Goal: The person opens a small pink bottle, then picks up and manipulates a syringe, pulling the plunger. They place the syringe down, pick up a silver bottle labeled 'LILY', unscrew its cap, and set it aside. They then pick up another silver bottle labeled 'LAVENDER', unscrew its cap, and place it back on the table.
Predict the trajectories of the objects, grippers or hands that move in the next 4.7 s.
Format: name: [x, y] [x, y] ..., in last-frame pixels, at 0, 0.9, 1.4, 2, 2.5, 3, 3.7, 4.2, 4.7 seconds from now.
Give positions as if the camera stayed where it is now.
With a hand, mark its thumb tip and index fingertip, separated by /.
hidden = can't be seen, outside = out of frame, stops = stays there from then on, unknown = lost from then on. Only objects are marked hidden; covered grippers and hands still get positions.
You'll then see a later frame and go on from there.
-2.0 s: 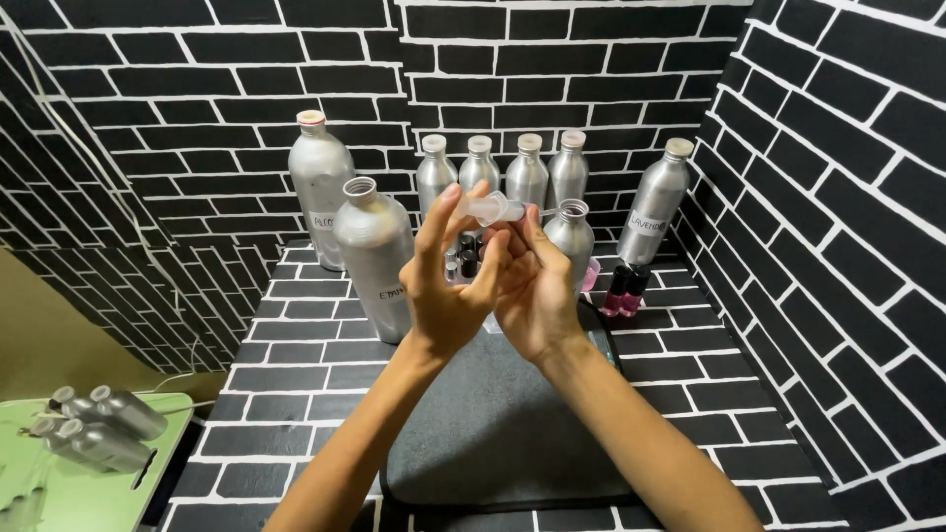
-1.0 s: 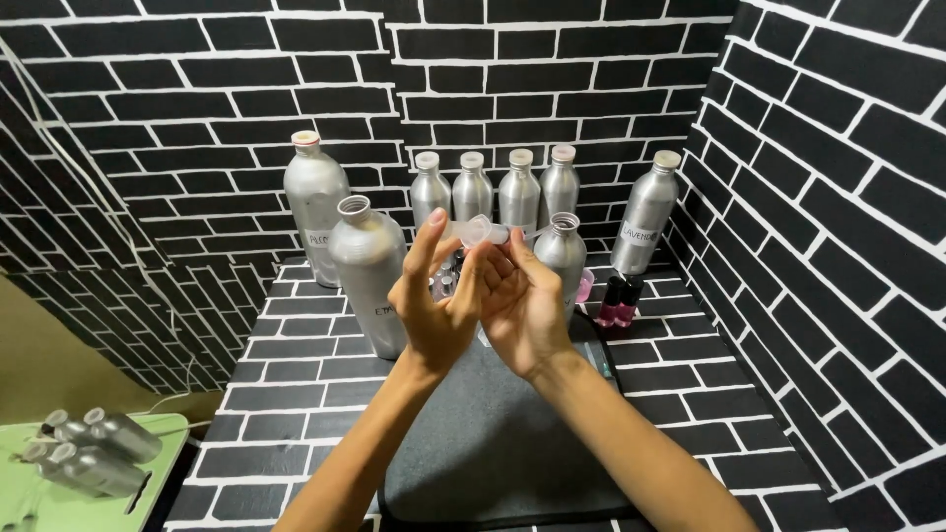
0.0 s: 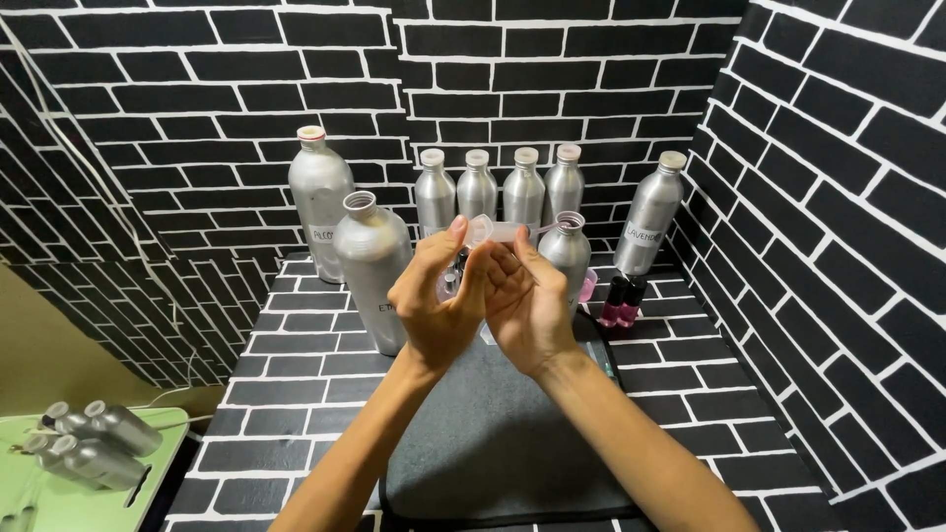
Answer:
clear plastic syringe with thin tube: [497, 232] [501, 329] [529, 357] [540, 391] [587, 406] [615, 394] [608, 419] [593, 413] [596, 416]
left hand: [485, 242]/[463, 219] [475, 343]/[483, 315] [498, 379]/[484, 356] stops
right hand: [521, 230]/[497, 243] [523, 304]/[504, 310] [529, 339]/[520, 343] [534, 390]/[539, 370] [574, 413]/[585, 398] [604, 378]/[624, 373] [590, 409]/[615, 412] [573, 403]/[589, 379] [573, 402]/[586, 366]

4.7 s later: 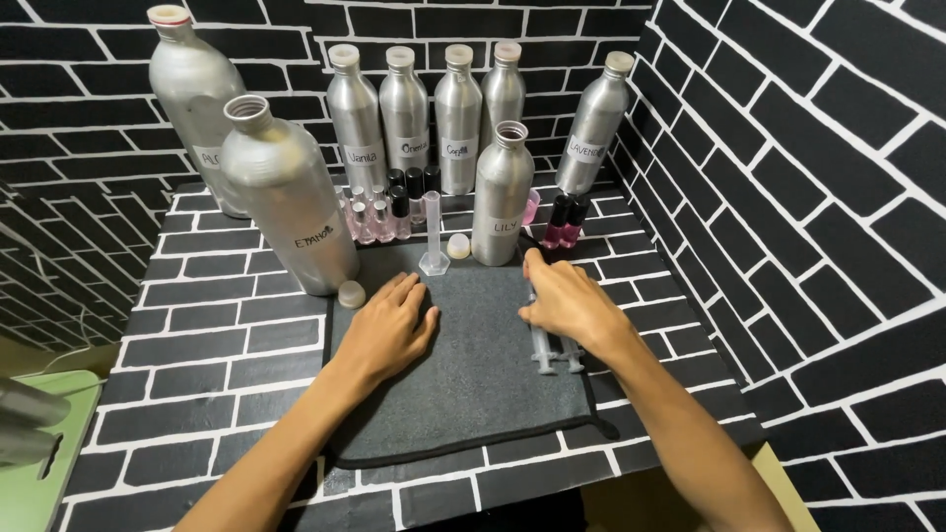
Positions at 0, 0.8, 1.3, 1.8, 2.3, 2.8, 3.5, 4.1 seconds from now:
translucent white bottle cap: [458, 247] [458, 247] [456, 252] [458, 258] [517, 291] [506, 289] [531, 276] [531, 275]
left hand: [435, 311]/[424, 287] [435, 313]/[425, 296] [434, 312]/[426, 290] [435, 311]/[427, 289] [451, 304]/[445, 277] [461, 291]/[439, 262] [478, 258]/[457, 217] [522, 243]/[486, 185]
right hand: [518, 327]/[530, 290] [475, 281]/[452, 239] [476, 271]/[451, 240] [470, 271]/[459, 245] [509, 309]/[529, 287] [510, 305]/[503, 279] [531, 292]/[528, 261] [531, 294]/[525, 269]

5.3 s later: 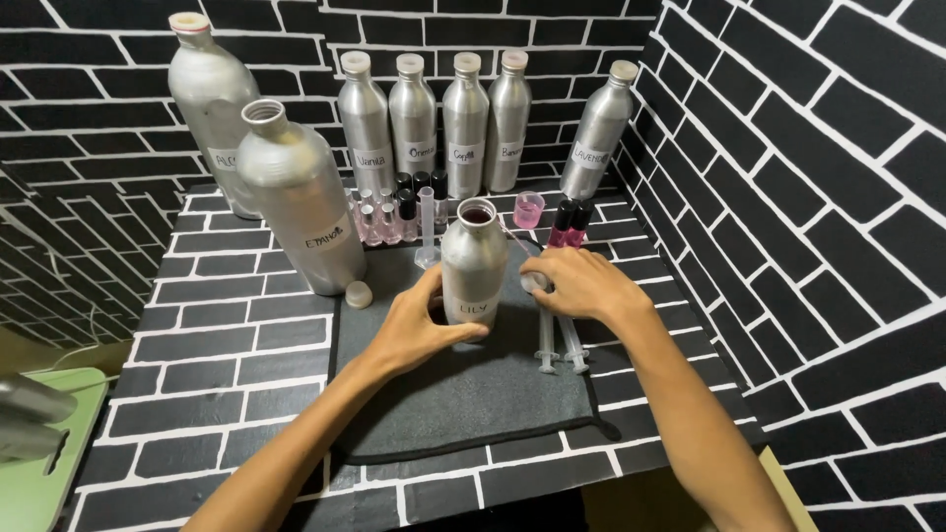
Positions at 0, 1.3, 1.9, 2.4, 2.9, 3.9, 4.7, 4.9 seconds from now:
translucent white bottle cap: [534, 281] [491, 199] [484, 206] stops
left hand: [487, 331]/[463, 254] [483, 341]/[475, 276] [484, 340]/[478, 279] [482, 340]/[477, 282] [481, 339]/[476, 280] stops
right hand: [537, 291]/[526, 276] [492, 210]/[492, 175] [477, 224]/[470, 185] [471, 225]/[468, 172] [471, 228]/[479, 187] [465, 232]/[479, 184] [468, 232]/[480, 191] [499, 210]/[463, 180]

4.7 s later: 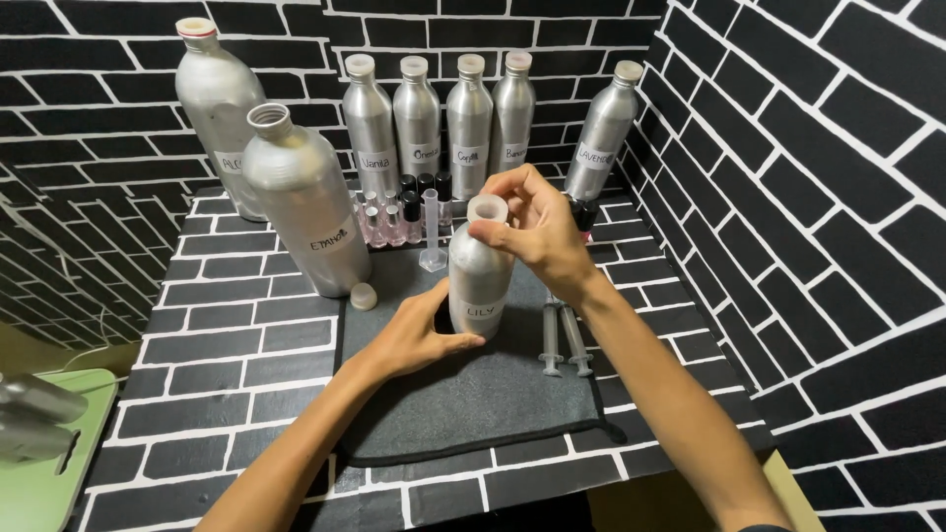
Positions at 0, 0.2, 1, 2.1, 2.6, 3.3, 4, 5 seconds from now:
silver bottle labeled LILY: [479, 276] [479, 276] [476, 277] [477, 264] [473, 269] [473, 270] [474, 270] [495, 235]
translucent white bottle cap: [488, 210] [487, 210] [482, 213] [481, 164] [469, 171] [460, 170] [481, 210] [515, 163]
left hand: [484, 343]/[478, 279] [485, 343]/[481, 276] [487, 339]/[481, 281] [484, 336]/[476, 276] [478, 327]/[479, 285] [493, 332]/[474, 277] [472, 325]/[460, 251] [481, 353]/[452, 290]
right hand: [471, 234]/[483, 192] [503, 211]/[467, 182] [487, 223]/[467, 195] [500, 226]/[492, 187] [497, 232]/[487, 203] [496, 233]/[489, 198] [464, 292]/[481, 202] [483, 255]/[505, 176]

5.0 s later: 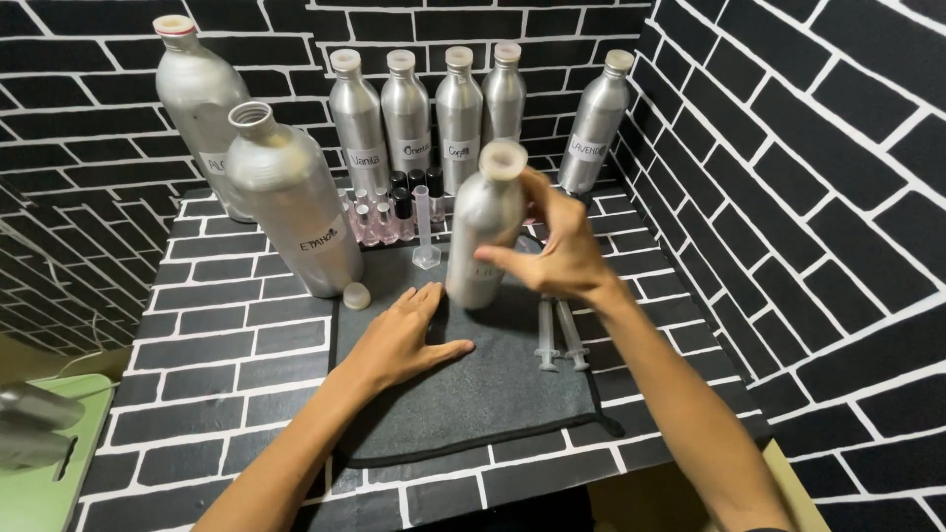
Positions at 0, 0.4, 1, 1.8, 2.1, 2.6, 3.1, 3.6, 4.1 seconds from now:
silver bottle labeled LILY: [485, 232] [525, 147] [542, 123] [541, 127] [543, 121] stops
translucent white bottle cap: [503, 158] [540, 118] [553, 81] [554, 71] [556, 59] [552, 51] stops
left hand: [475, 351]/[445, 288] [472, 348]/[438, 317] [472, 349]/[441, 309] [470, 349]/[442, 294] [470, 349]/[441, 297] [470, 348]/[441, 304] [470, 348]/[442, 288] [473, 348]/[449, 294] [471, 348]/[450, 292]
right hand: [474, 252]/[494, 172] [506, 185]/[547, 109] [533, 136]/[563, 87] [531, 133]/[564, 93] [531, 123]/[562, 92] [534, 118]/[568, 69] [545, 129]/[575, 62] [479, 259]/[472, 239] [469, 327]/[462, 296]

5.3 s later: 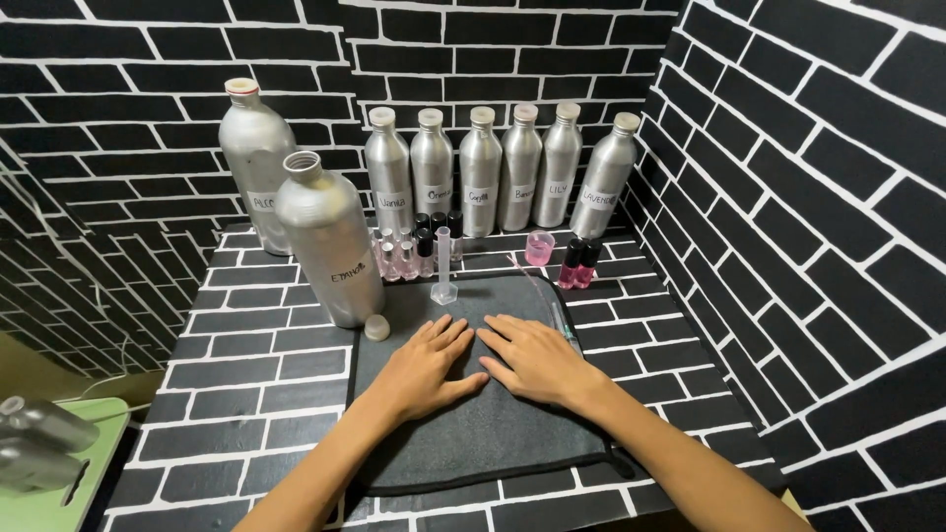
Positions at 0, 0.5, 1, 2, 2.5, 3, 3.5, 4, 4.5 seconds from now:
right hand: [484, 361]/[479, 332] [485, 362]/[480, 334] [484, 362]/[479, 333] [485, 363]/[479, 333] [486, 363]/[486, 335] [495, 353]/[494, 334] stops

